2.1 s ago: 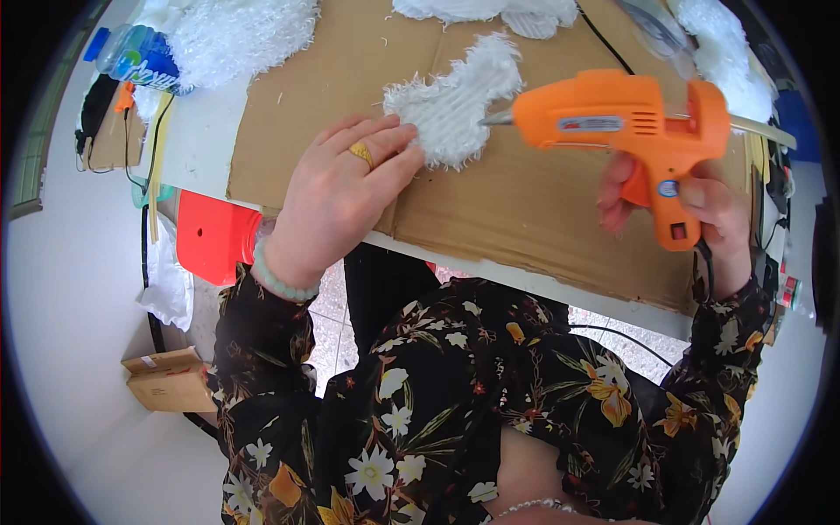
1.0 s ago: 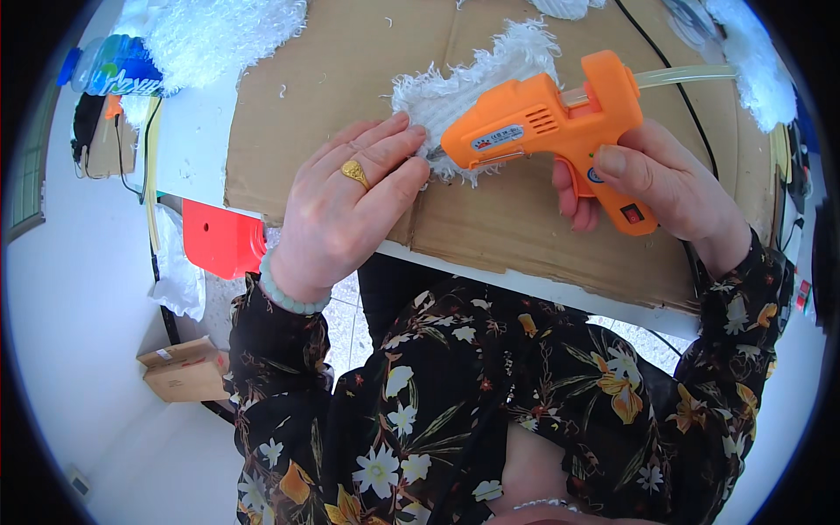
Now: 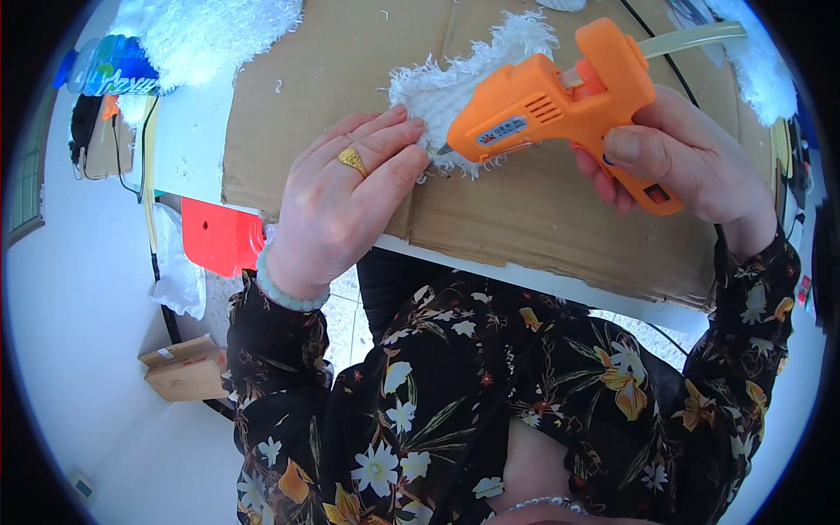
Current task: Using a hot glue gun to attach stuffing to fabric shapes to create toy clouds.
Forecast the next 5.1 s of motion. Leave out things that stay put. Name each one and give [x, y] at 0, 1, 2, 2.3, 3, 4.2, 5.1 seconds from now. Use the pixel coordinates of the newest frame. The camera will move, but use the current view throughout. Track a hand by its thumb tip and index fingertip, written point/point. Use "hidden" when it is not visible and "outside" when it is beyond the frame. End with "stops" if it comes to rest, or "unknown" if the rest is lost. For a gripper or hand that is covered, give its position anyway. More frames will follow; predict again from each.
orange hot glue gun: [572, 105] [710, 163] [713, 209] [706, 198] [686, 221] [739, 227] [661, 163]
white fluffy fabric cloud: [459, 89] [435, 63] [398, 51] [417, 43] outside hidden hidden
left hand: [404, 171]/[412, 149] [414, 97]/[400, 61] [372, 45]/[351, 40] [428, 68]/[384, 37] outside outside outside
right hand: [603, 142]/[561, 118] [743, 205]/[684, 192] [716, 259]/[671, 197] [708, 253]/[661, 192] [692, 267]/[653, 212] [732, 272]/[703, 202] [678, 189]/[675, 151]

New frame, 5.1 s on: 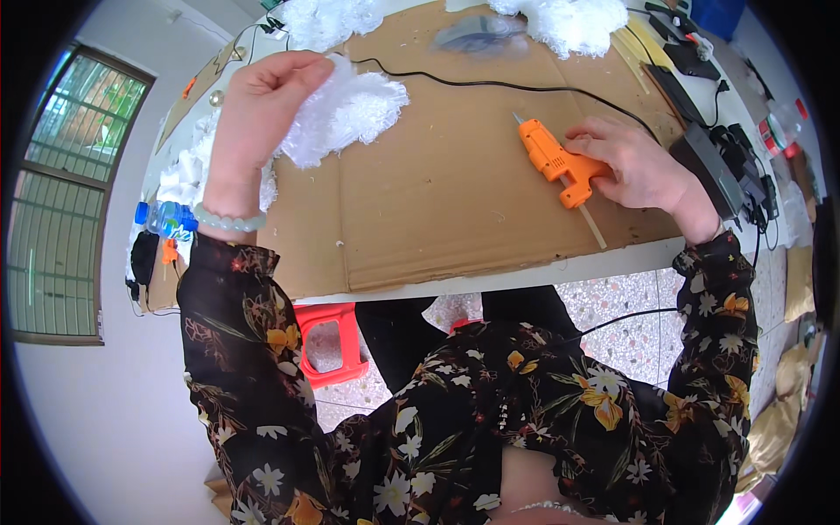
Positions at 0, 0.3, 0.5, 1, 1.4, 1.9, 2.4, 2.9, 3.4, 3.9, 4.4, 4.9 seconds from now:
orange hot glue gun: [562, 163] [543, 158] [604, 206] stops
white fluffy fabric cloud: [323, 115] [418, 194] [403, 214] [423, 204] [429, 200] [457, 222] stops
clear plastic cloud cutout: hidden hidden hidden hidden hidden hidden [542, 16] [533, 14] outside [511, 8] [528, 12] [505, 23]
left hand: [321, 74]/[322, 70] [406, 248]/[412, 223] [380, 256]/[368, 229] [387, 214]/[375, 196] [404, 214]/[381, 174] [489, 304]/[484, 260] [502, 326]/[506, 289] [494, 320]/[495, 281] [484, 310]/[481, 269] [481, 306]/[477, 263] [483, 311]/[474, 261] [474, 62]/[451, 34]
right hand: [604, 173]/[574, 144] [588, 184]/[555, 154] [526, 181]/[502, 168] [447, 164]/[453, 149] [493, 111]/[500, 98] [586, 141]/[593, 116] [534, 13]/outside [524, 2]/outside outside [528, 8]/[542, 8] [536, 5]/[551, 9] outside/[535, 12]

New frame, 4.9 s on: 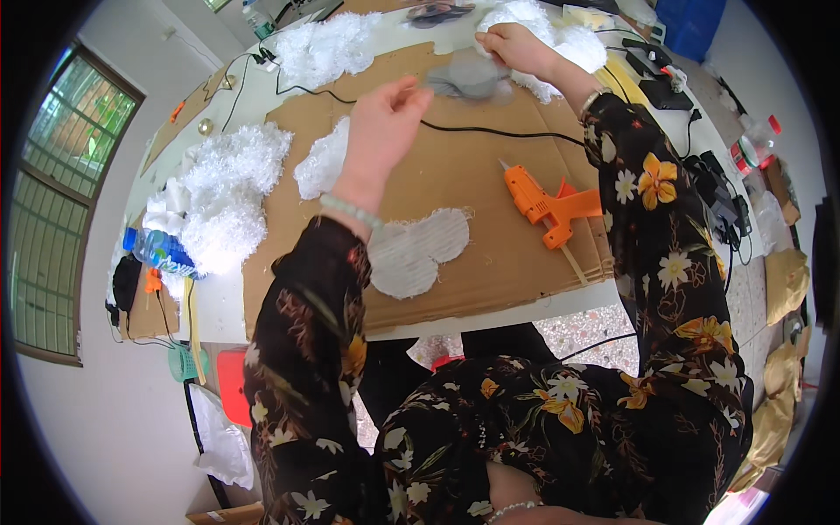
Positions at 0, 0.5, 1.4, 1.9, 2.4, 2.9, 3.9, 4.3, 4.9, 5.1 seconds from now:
clear plastic cloud cutout: [467, 68] [473, 86] [559, 74] [524, 148] [405, 208] [424, 234] [429, 237] [428, 237] [422, 238] [420, 230]
clear plastic cloud cutout: hidden [465, 94] [446, 103] hidden hidden hidden hidden hidden hidden hidden
left hand: [434, 101]/[416, 80] [459, 86]/[461, 90] [441, 76]/[442, 73] [423, 45]/[421, 42] [339, 215]/[338, 195] [383, 241]/[384, 231] [389, 237]/[391, 229] [387, 236]/[389, 229] [375, 256]/[368, 243] [444, 309]/[435, 266]
right hand: [476, 37]/[493, 56] [474, 43]/[489, 58] [562, 46]/[550, 48] [538, 71]/[527, 64] [463, 184]/[438, 168] [496, 226]/[475, 212] stops

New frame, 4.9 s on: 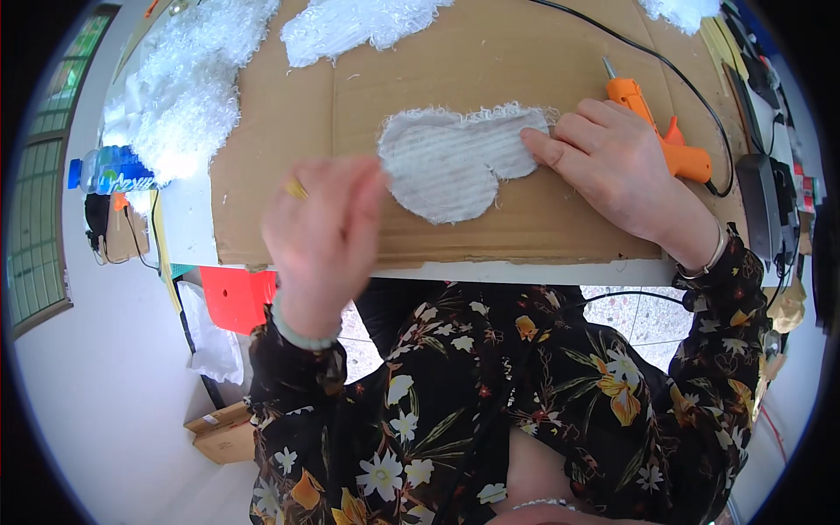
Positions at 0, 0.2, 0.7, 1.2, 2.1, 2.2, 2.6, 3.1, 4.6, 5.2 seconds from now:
left hand: [377, 177]/[368, 159] [470, 255]/[469, 201] [483, 256]/[476, 181] [467, 253]/[443, 197] [491, 272]/[466, 222] [489, 270]/[463, 221] [493, 276]/[468, 220] [494, 277]/[472, 219] [487, 269]/[476, 197] [489, 265]/[477, 201]
right hand: [569, 161]/[538, 137] [564, 155]/[535, 132] [554, 147]/[534, 125] [549, 143]/[535, 122] [543, 146]/[538, 124] [539, 148]/[531, 123] [537, 150]/[522, 121] [553, 156]/[526, 128] [583, 131]/[549, 107] [523, 110]/[480, 102]

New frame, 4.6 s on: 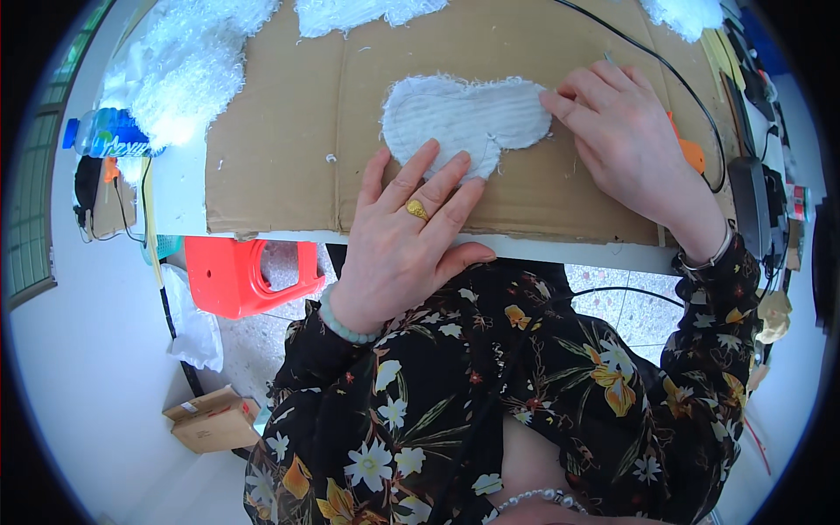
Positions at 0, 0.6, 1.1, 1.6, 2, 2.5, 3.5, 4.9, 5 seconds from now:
orange hot glue gun: [677, 139] [677, 139] [677, 139] [677, 139] [677, 139] [677, 139] [614, 113] [569, 65] [566, 66]
right hand: [587, 126]/[556, 99] [531, 99]/[490, 87] [534, 98]/[493, 87] [564, 66]/[552, 57] [588, 120]/[553, 102] [582, 113]/[550, 96] [664, 135]/[634, 83] [606, 104]/[548, 84] [600, 103]/[540, 84]

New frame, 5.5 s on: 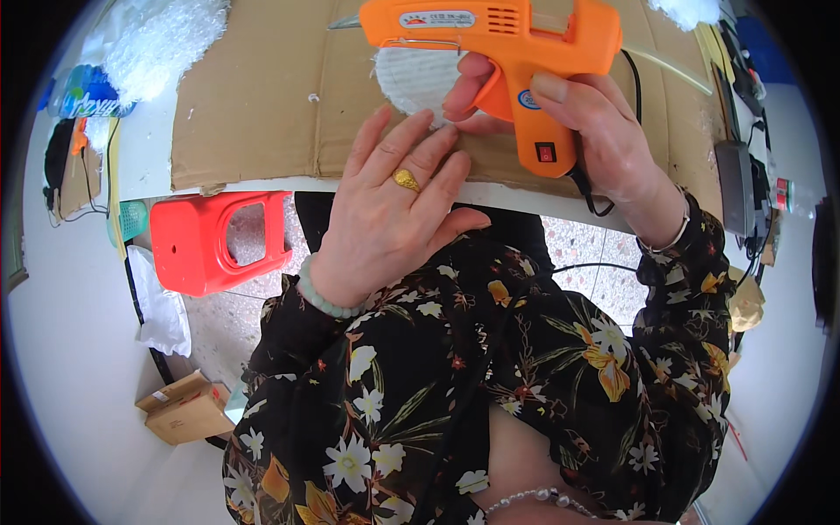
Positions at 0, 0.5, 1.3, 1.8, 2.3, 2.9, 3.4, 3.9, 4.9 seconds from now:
orange hot glue gun: [509, 42] [520, 22] outside [555, 11] [551, 7] [726, 53] [655, 26] [624, 15] [555, 39]
left hand: [474, 216]/[458, 159] [484, 217]/[471, 158] [472, 220]/[457, 159] [459, 195]/[435, 124] [460, 186]/[433, 115] [453, 182]/[437, 118] [449, 189]/[434, 126] [454, 189]/[438, 119] [458, 200]/[433, 143]
right hand: [552, 69]/[472, 52] [569, 62]/[487, 45] [615, 39]/[518, 19] [593, 48]/[513, 36] [586, 45]/[508, 37] [704, 54]/[662, 10] [623, 47]/[588, 13] [592, 35]/[563, 11] [556, 90]/[533, 66]

